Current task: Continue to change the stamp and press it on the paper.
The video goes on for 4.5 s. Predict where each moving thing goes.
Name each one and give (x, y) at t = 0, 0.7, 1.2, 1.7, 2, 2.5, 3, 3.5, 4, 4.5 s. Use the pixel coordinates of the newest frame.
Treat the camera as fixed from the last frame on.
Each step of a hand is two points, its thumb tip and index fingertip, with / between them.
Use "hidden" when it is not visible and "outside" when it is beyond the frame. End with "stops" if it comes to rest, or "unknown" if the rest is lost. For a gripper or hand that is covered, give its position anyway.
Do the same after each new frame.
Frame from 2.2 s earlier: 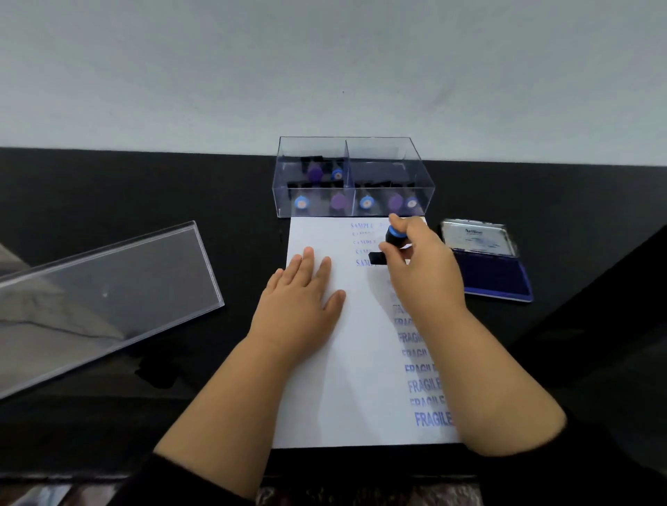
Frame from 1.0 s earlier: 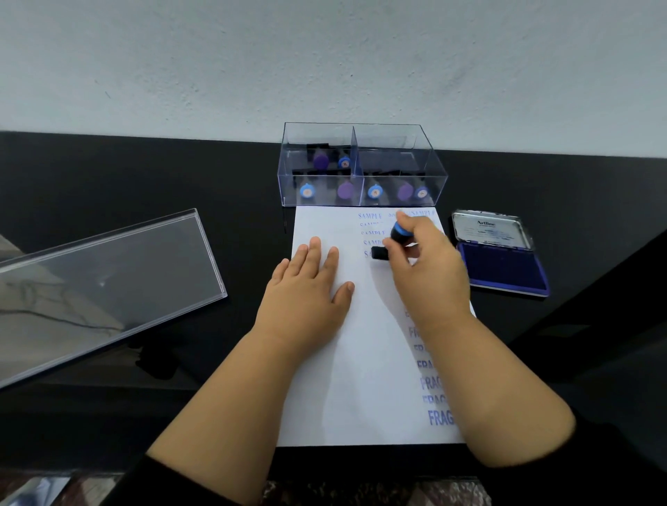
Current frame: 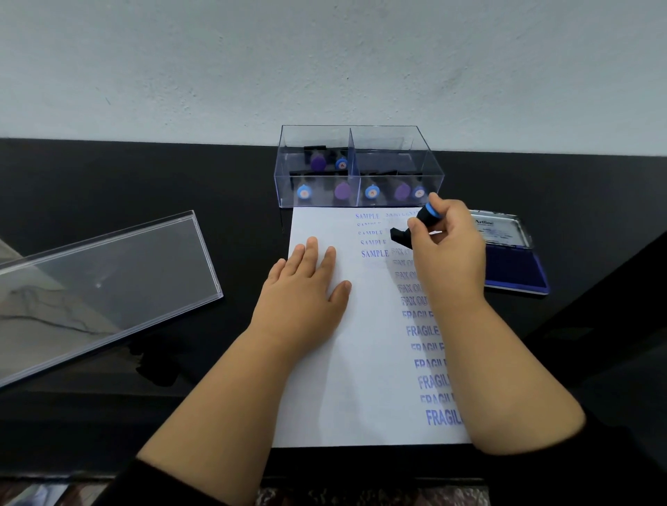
black rubber stamp with blue cap: (422, 221) (424, 223) (491, 223) (507, 247) (505, 249) (505, 250) (500, 237) (406, 241) (388, 251) (387, 255)
left hand: (342, 274)/(330, 235) (341, 273)/(330, 236) (339, 274)/(330, 238) (340, 275)/(330, 239) (339, 275)/(330, 239) (338, 288)/(327, 249) (333, 292)/(325, 252) stops
right hand: (415, 217)/(425, 194) (418, 219)/(427, 197) (482, 221)/(491, 197) (498, 248)/(501, 225) (496, 250)/(499, 228) (496, 250)/(500, 227) (491, 236)/(496, 217) (394, 239)/(398, 214) (379, 250)/(380, 223) (376, 253)/(377, 234)

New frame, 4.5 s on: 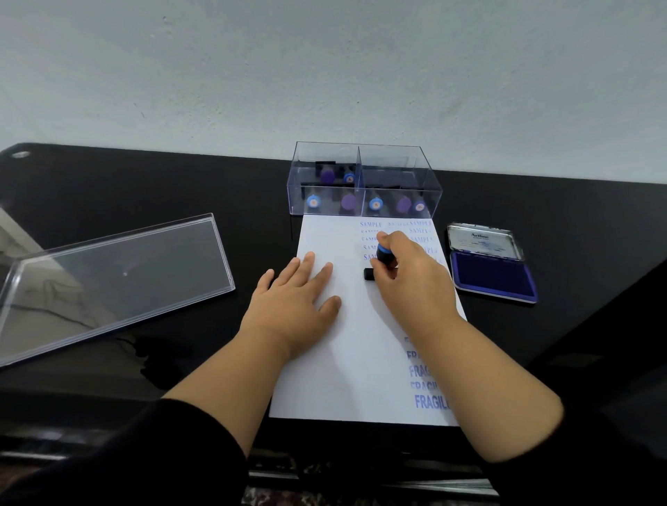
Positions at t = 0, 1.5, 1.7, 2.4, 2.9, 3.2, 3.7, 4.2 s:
black rubber stamp with blue cap: (386, 259) (426, 239) (425, 239) (489, 242) (497, 256) (497, 255) (498, 254) (430, 254)
right hand: (376, 257)/(378, 239) (414, 235)/(425, 219) (413, 236)/(424, 220) (483, 241)/(486, 218) (492, 256)/(494, 239) (493, 256)/(495, 240) (493, 252)/(495, 233) (421, 250)/(425, 233)

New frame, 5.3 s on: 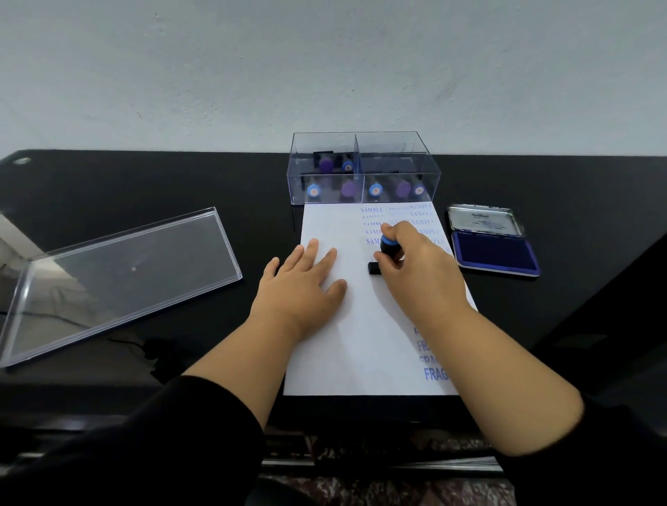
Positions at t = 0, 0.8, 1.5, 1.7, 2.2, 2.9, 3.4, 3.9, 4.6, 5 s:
black rubber stamp with blue cap: (390, 251) (390, 252) (437, 232) (436, 232) (435, 233) (460, 224) (499, 231) (500, 239) (500, 232) (441, 237)
right hand: (381, 250)/(382, 232) (380, 252)/(379, 230) (427, 229)/(434, 208) (425, 229)/(432, 209) (425, 229)/(433, 208) (451, 221)/(457, 200) (492, 229)/(495, 213) (500, 241)/(500, 227) (496, 229)/(499, 210) (431, 231)/(435, 214)

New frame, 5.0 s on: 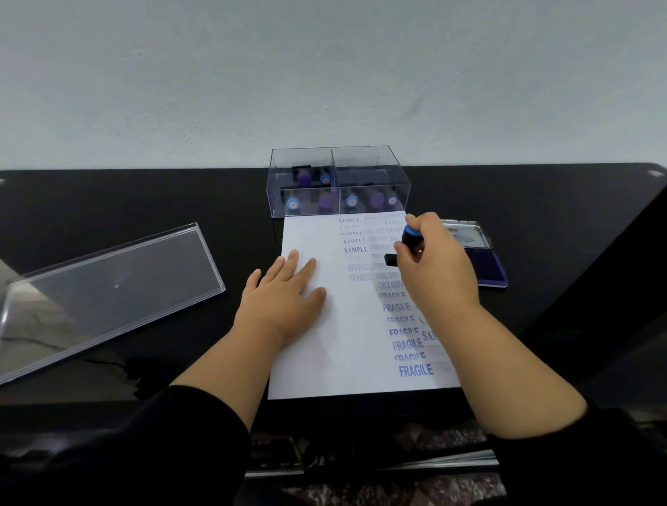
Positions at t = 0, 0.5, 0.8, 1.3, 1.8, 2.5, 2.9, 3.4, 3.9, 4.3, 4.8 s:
black rubber stamp with blue cap: (410, 244) (371, 263) (366, 269) (367, 270) (366, 269) (412, 247) (411, 247) (410, 246) (475, 242) (475, 247) (490, 266)
left hand: (319, 282)/(314, 251) (318, 282)/(313, 252) (318, 283)/(313, 252) (318, 283)/(312, 253) (317, 282)/(312, 252) (318, 283)/(313, 252) (318, 283)/(313, 252) (319, 282)/(312, 252) (319, 282)/(312, 251) (318, 283)/(312, 253) (320, 303)/(312, 268)
right hand: (400, 239)/(404, 223) (362, 263)/(364, 245) (356, 269)/(356, 251) (359, 269)/(360, 257) (357, 269)/(358, 254) (401, 245)/(408, 231) (400, 246)/(407, 230) (399, 245)/(407, 227) (464, 243)/(470, 230) (467, 246)/(471, 232) (482, 267)/(487, 253)

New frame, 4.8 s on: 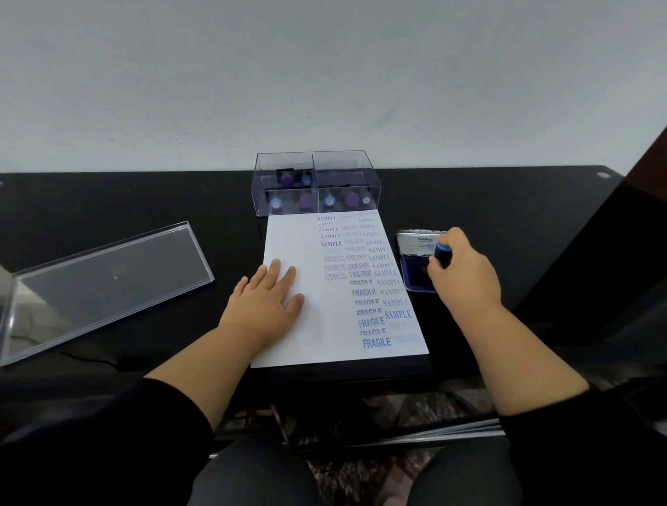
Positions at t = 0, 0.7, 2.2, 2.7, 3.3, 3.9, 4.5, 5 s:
black rubber stamp with blue cap: (443, 256) (425, 250) (338, 268) (339, 269) (387, 247) (384, 251) (385, 247) (440, 246)
right hand: (436, 257)/(440, 245) (422, 249)/(423, 237) (333, 267)/(332, 251) (330, 269)/(331, 253) (379, 242)/(389, 231) (374, 244)/(385, 232) (375, 243)/(385, 230) (434, 246)/(438, 232)

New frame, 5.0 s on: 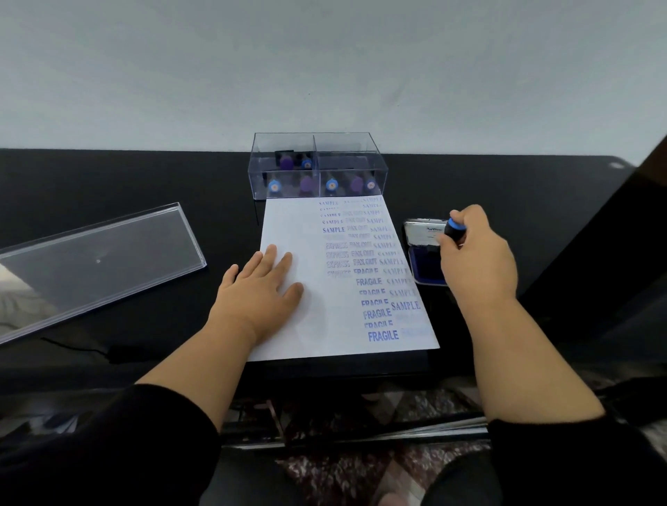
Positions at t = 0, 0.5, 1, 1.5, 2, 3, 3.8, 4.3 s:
black rubber stamp with blue cap: (453, 233) (448, 242) (448, 246) (448, 240) (452, 240) (352, 258) (344, 268) (344, 268)
right hand: (446, 232)/(451, 217) (445, 241)/(449, 231) (444, 243)/(447, 237) (447, 239)/(450, 231) (446, 239)/(450, 227) (340, 258)/(346, 245) (333, 266)/(336, 253) (336, 265)/(339, 257)

